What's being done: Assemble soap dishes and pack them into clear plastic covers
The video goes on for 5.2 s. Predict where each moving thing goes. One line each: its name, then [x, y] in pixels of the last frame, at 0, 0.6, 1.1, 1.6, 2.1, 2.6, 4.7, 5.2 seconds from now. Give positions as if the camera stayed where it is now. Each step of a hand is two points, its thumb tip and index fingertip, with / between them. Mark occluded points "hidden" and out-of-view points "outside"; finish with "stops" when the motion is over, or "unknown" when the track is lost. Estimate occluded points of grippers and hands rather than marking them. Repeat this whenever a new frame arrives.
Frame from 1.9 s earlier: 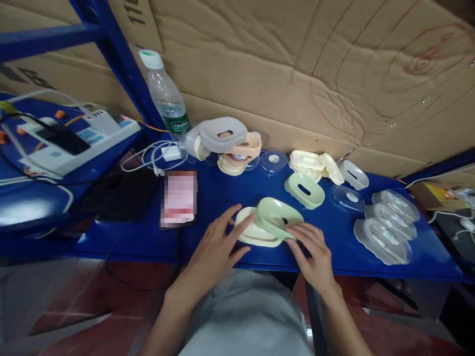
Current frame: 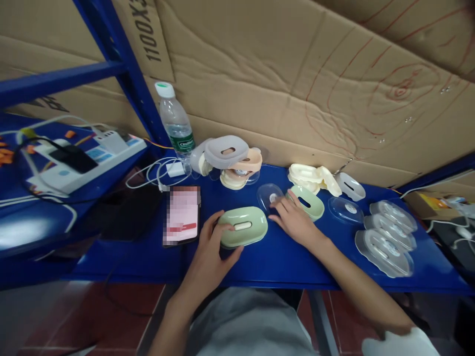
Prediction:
green slotted soap dish: [243, 226] [252, 233] [268, 249] [265, 246] [267, 249] [269, 249] hidden [429, 246]
green slotted soap dish: [307, 203] [307, 203] [307, 203] [307, 203] [307, 203] [307, 203] [256, 218] [259, 218]
clear plastic cover: [271, 198] [283, 215] [277, 234] [267, 244] [268, 247] [271, 247] hidden [431, 244]
left hand: [237, 244]/[234, 231] [241, 252]/[239, 232] [259, 269]/[254, 227] [258, 268]/[253, 221] [262, 268]/[256, 229] [263, 266]/[259, 227] [250, 237]/[256, 225] [252, 237]/[256, 223]
right hand: [272, 216]/[269, 210] [284, 236]/[282, 218] [288, 260]/[283, 248] [284, 267]/[273, 261] [275, 273]/[267, 252] [273, 272]/[270, 243] unknown

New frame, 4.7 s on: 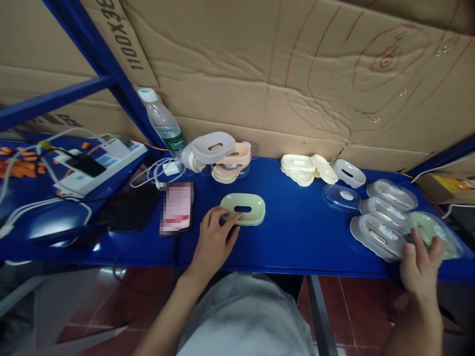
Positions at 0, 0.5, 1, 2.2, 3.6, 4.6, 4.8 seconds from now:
green slotted soap dish: [243, 209] [246, 208] [234, 200] [254, 215] [288, 215] [329, 199] [329, 199]
cream soap dish insert: [324, 169] [324, 169] [298, 197] hidden hidden hidden hidden
cream soap dish insert: [298, 163] [298, 163] [298, 163] [298, 163] [298, 163] [267, 192] [255, 204]
clear plastic cover: [342, 197] [342, 197] [342, 197] [338, 197] [290, 213] [331, 197] [331, 197]
left hand: [237, 226]/[243, 215] [239, 226]/[244, 213] [228, 218]/[228, 210] [252, 230]/[248, 224] [256, 238]/[252, 206] [253, 231]/[253, 209] [251, 230]/[254, 213]

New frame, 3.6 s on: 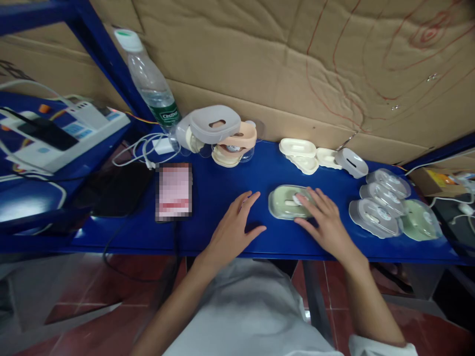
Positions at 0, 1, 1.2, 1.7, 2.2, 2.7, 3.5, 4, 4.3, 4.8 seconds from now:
green slotted soap dish: [291, 203] [334, 189] stops
cream soap dish insert: [298, 148] [275, 179] [266, 191] [263, 196] [258, 203] [244, 196] [264, 207] [264, 208] [254, 211] hidden
cream soap dish insert: [304, 163] [304, 163] [304, 163] [292, 158] [271, 171] [274, 173] [260, 174] stops
grey slotted soap dish: [215, 124] [215, 124] [215, 124] [215, 124] [215, 124] [215, 124] [215, 124] [236, 131] [271, 198] [267, 206]
clear plastic cover: [292, 201] [336, 186] stops
left hand: [260, 225]/[259, 193] [258, 218]/[258, 196] [256, 217]/[260, 200] [256, 219]/[261, 204] [253, 218]/[254, 217] [244, 212]/[245, 211] [259, 221]/[259, 215] [252, 222]/[251, 193] [254, 220]/[246, 184] [256, 225]/[260, 200]
right hand: [298, 220]/[296, 197] [282, 194]/[277, 190] [281, 195]/[275, 193] [289, 170]/[287, 162] [276, 186]/[270, 181] [283, 179]/[277, 171] [269, 172]/[260, 156] [247, 157]/[235, 147] [277, 216]/[261, 208] [269, 226]/[256, 216]

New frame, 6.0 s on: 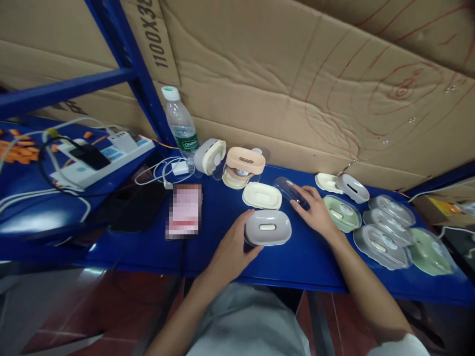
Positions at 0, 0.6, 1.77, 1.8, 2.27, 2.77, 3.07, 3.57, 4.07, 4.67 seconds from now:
cream soap dish insert: [262, 196] [262, 196] [257, 213] [256, 214] [244, 209] stops
cream soap dish insert: [327, 183] [327, 183] [327, 183] [327, 183] [327, 183] [326, 182] [338, 175] hidden hidden hidden
grey slotted soap dish: [268, 227] [264, 226] [304, 188] stops
grey slotted soap dish: [353, 188] [353, 188] [349, 182] [347, 182] [281, 214] [277, 231] [269, 227] [277, 237] [273, 234] [268, 235]
clear plastic cover: [292, 193] [264, 222] [305, 186] stops
left hand: [257, 243]/[253, 211] [258, 239]/[256, 210] [247, 231]/[246, 222] [246, 230]/[246, 222] [237, 225]/[237, 213] [265, 253]/[270, 242] [253, 250]/[257, 237] [258, 259]/[266, 247] [263, 256]/[262, 246] [257, 255]/[262, 245]
right hand: [293, 202]/[292, 184] [275, 238]/[264, 221] [350, 185]/[353, 186] [352, 184]/[353, 187] [286, 233]/[275, 225] [327, 184]/[328, 184] [330, 188]/[332, 185] [284, 268]/[283, 255] [286, 255]/[279, 236] [285, 258]/[278, 237]

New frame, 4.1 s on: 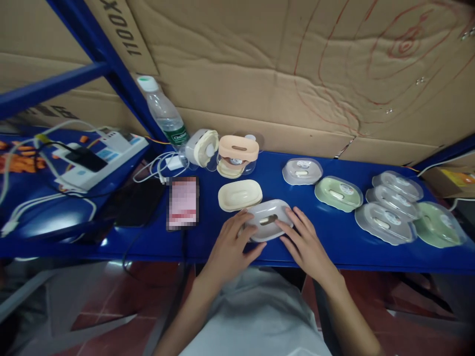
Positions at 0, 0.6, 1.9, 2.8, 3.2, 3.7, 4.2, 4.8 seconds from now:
cream soap dish insert: [240, 195] [240, 195] [240, 195] [238, 196] [251, 207] [260, 217] [261, 222] hidden
grey slotted soap dish: [269, 220] [263, 221] [266, 230] [277, 211] [338, 162] [334, 167] stops
peach slotted soap dish: [238, 148] [238, 148] [238, 148] [238, 148] [238, 148] [238, 148] [249, 160] [254, 220]
clear plastic cover: [252, 139] [252, 139] [268, 223] [280, 208] [338, 160] [335, 165] stops
left hand: [260, 240]/[259, 232] [255, 240]/[259, 231] [256, 246]/[253, 208] [255, 237]/[253, 209] [251, 229]/[257, 215] [254, 234]/[259, 229] [254, 239]/[252, 213] [256, 238]/[255, 210]
right hand: [284, 238]/[275, 220] [283, 241]/[274, 222] [278, 245]/[274, 217] [290, 229]/[286, 207] [337, 164]/[345, 151] [294, 168]/[292, 157] [270, 181]/[262, 168] [276, 240]/[262, 227]

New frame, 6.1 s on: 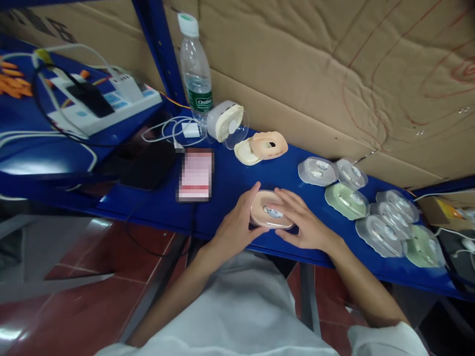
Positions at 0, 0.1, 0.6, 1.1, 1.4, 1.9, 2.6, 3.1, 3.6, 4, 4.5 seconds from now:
cream soap dish insert: [247, 153] [247, 153] [247, 153] [247, 153] [247, 153] [247, 153] [247, 153] [271, 190] [273, 229] hidden hidden
peach slotted soap dish: [270, 210] [271, 210] [271, 209] [273, 174] [283, 165] [300, 156] stops
peach slotted soap dish: [269, 145] [269, 145] [269, 145] [269, 145] [269, 145] [269, 142] [283, 208] [317, 205] [294, 216] [280, 219] [264, 213]
clear plastic cover: [272, 211] [273, 210] [274, 210] [274, 172] [285, 164] [301, 154] stops
left hand: [266, 227]/[258, 184] [266, 226]/[259, 185] [266, 225]/[264, 187] [264, 219]/[265, 191] [264, 219]/[267, 196] [264, 219]/[267, 198] [271, 225]/[273, 209] [264, 201]/[265, 199] [261, 197]/[265, 189] [259, 232]/[265, 209] [255, 225]/[265, 213]
right hand: [277, 230]/[268, 206] [275, 228]/[267, 204] [275, 230]/[271, 204] [291, 184]/[277, 169] [284, 181]/[276, 164] [273, 166]/[270, 150] [298, 217]/[306, 194] [308, 225]/[310, 209] [294, 234]/[287, 218] [280, 241]/[272, 224] [278, 232]/[264, 219]

